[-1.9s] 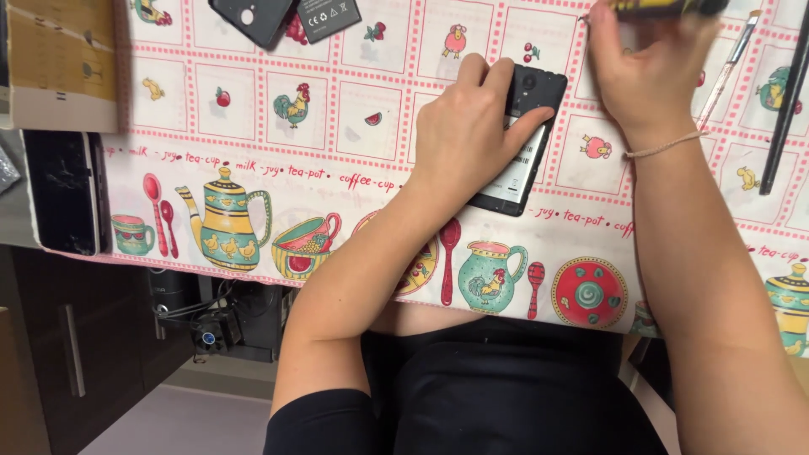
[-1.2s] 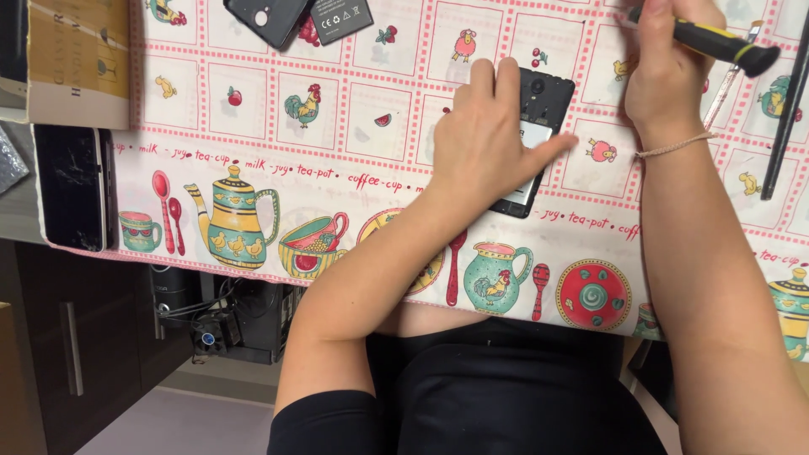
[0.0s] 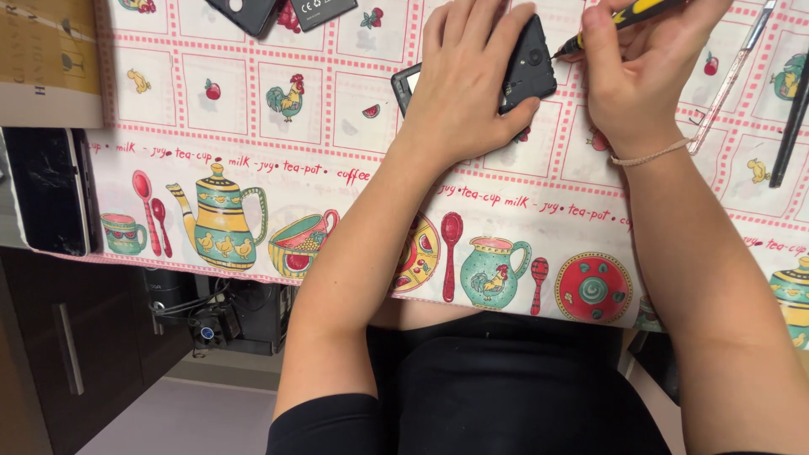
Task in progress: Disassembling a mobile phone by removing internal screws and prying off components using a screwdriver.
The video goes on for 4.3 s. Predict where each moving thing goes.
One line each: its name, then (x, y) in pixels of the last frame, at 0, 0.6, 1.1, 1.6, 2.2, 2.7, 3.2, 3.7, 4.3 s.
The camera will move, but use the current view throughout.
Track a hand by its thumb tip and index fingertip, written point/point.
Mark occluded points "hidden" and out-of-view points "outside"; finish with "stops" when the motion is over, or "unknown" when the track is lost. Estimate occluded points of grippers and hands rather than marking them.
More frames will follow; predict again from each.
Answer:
black smartphone with open back and white label: (487, 78) (486, 79) (482, 77) (504, 43) (556, 131) (561, 137) (566, 142) (563, 146) (569, 141)
black and yellow screwdriver: (626, 18) hidden hidden (668, 18) (690, 38) (687, 45) (639, 39) (682, 5) (595, 41)
left hand: (536, 104)/(531, 12) (536, 100)/(526, 13) (546, 99)/(519, 10) (552, 64)/(475, 9) (573, 96)/(529, 70) (574, 92)/(533, 73) (560, 118)/(556, 66) (538, 197)/(519, 33) (554, 186)/(519, 33)

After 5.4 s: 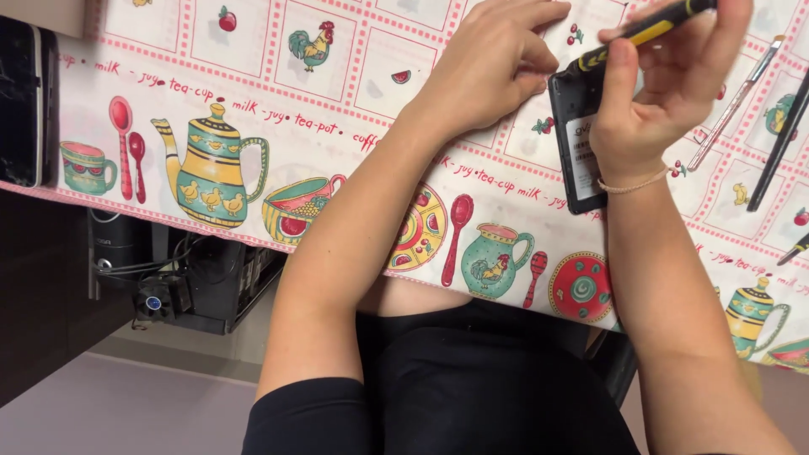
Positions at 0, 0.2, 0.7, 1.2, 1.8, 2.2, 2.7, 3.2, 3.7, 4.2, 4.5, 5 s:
black and yellow screwdriver: (642, 33) (641, 30) (649, 56) (648, 45) (635, 52) (648, 41) (646, 46) (667, 48) (663, 32) (681, 24) (677, 28) (664, 32)
left hand: (544, 83)/(551, 77) (555, 71)/(567, 69) (550, 73)/(565, 72) (568, 78)/(562, 74) (559, 83)/(557, 77) (555, 85)/(554, 82) (564, 66)/(559, 62) (557, 66)/(562, 69) (557, 63)/(561, 68) (557, 64)/(561, 68) (555, 64)/(561, 69) (555, 81)/(560, 80)
right hand: (626, 38)/outside (633, 43)/outside (642, 79)/(712, 39) (632, 39)/(705, 22) (620, 64)/(676, 35) (638, 52)/(734, 9) (651, 64)/(714, 20) (641, 55)/(759, 16) (641, 39)/outside (646, 32)/outside (653, 42)/outside (632, 34)/outside

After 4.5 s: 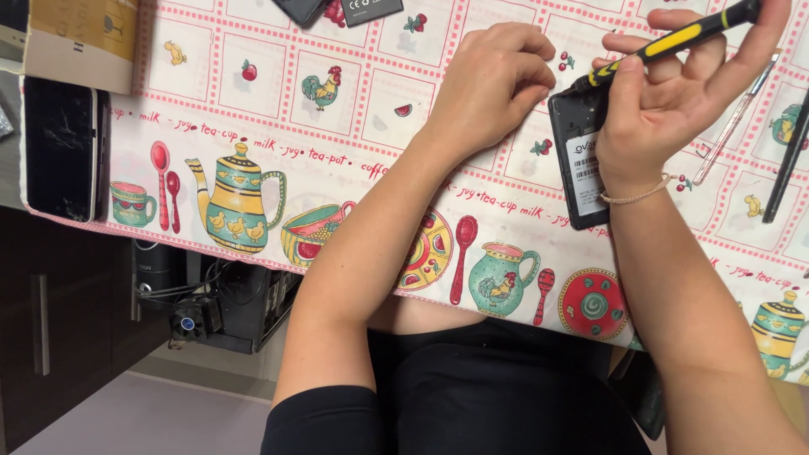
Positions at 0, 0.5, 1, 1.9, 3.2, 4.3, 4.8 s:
black and yellow screwdriver: (660, 47) (644, 52) (626, 75) (637, 73) (623, 69) (622, 86) (625, 69)
right hand: (638, 60)/(776, 9) (616, 54)/(737, 10) (615, 84)/(699, 48) (613, 73)/(723, 44) (634, 58)/(738, 41) (616, 84)/(694, 62) (630, 71)/(726, 41)

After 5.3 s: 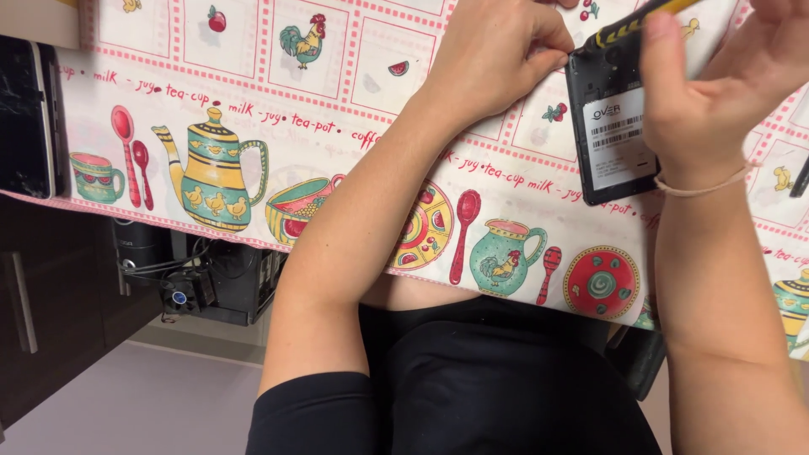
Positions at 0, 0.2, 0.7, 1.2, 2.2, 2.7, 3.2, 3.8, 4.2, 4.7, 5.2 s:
black and yellow screwdriver: (641, 21) (630, 20) (649, 20) (631, 15) (654, 9) outside outside (670, 12) (685, 14) (680, 35) (660, 28)
left hand: (560, 55)/(564, 59) (559, 55)/(562, 60) (559, 53)/(563, 60) (562, 56)/(564, 61) (580, 61)/(572, 47) outside outside (599, 147)/outside (601, 147)/outside (602, 137)/outside (586, 53)/outside
right hand: (657, 21)/outside (674, 6)/outside (642, 30)/outside (640, 18)/outside (647, 0)/outside outside outside (641, 6)/outside (644, 9)/outside (644, 54)/(763, 30) (649, 61)/(736, 0)

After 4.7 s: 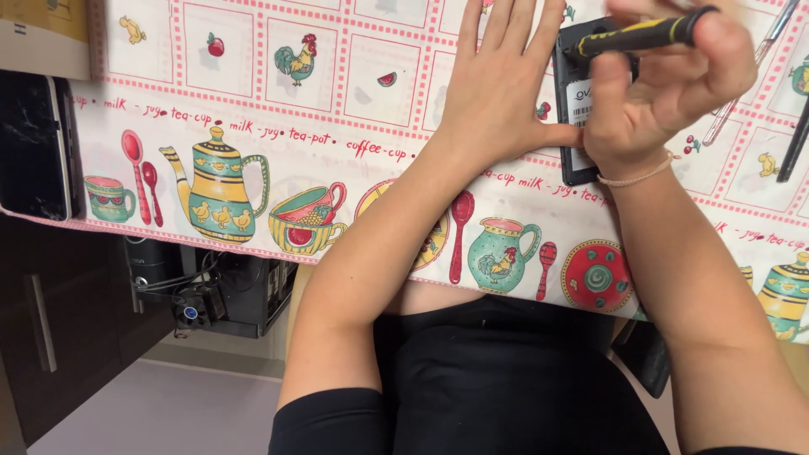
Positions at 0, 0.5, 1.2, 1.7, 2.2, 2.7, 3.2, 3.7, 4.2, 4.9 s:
black and yellow screwdriver: (642, 35) (620, 31) (633, 25) (625, 9) (639, 5) (632, 17) (624, 5) (594, 30) outside (644, 6)
left hand: (587, 134)/outside (563, 56)/outside (585, 55)/(616, 15) (565, 53)/(564, 44) (565, 53)/(560, 49) (567, 53)/(559, 49) (565, 56)/(555, 52) (567, 56)/(558, 33) (571, 72)/(559, 32) (572, 74)/(559, 32)
right hand: (613, 54)/(714, 27) (615, 61)/(682, 3) (616, 44)/(681, 12) (597, 26)/outside (613, 19)/outside (621, 14)/outside (618, 16)/outside (612, 36)/(635, 5) outside (646, 16)/outside

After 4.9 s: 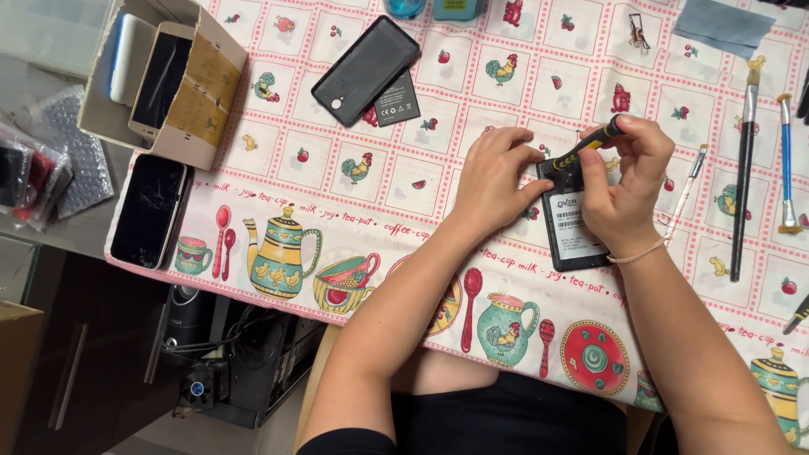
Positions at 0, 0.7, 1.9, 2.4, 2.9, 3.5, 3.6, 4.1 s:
black and yellow screwdriver: (588, 144) (590, 142) (573, 153) (581, 157) (589, 160) (599, 156) (593, 155) (594, 143)
left hand: (552, 186)/(541, 159) (558, 211)/(541, 160) (561, 211)/(541, 160) (560, 170)/(564, 149) (558, 214)/(545, 146) (565, 227)/(544, 137) stops
right hand: (591, 150)/(623, 124) (590, 151)/(623, 123) (603, 138)/(627, 135) unknown

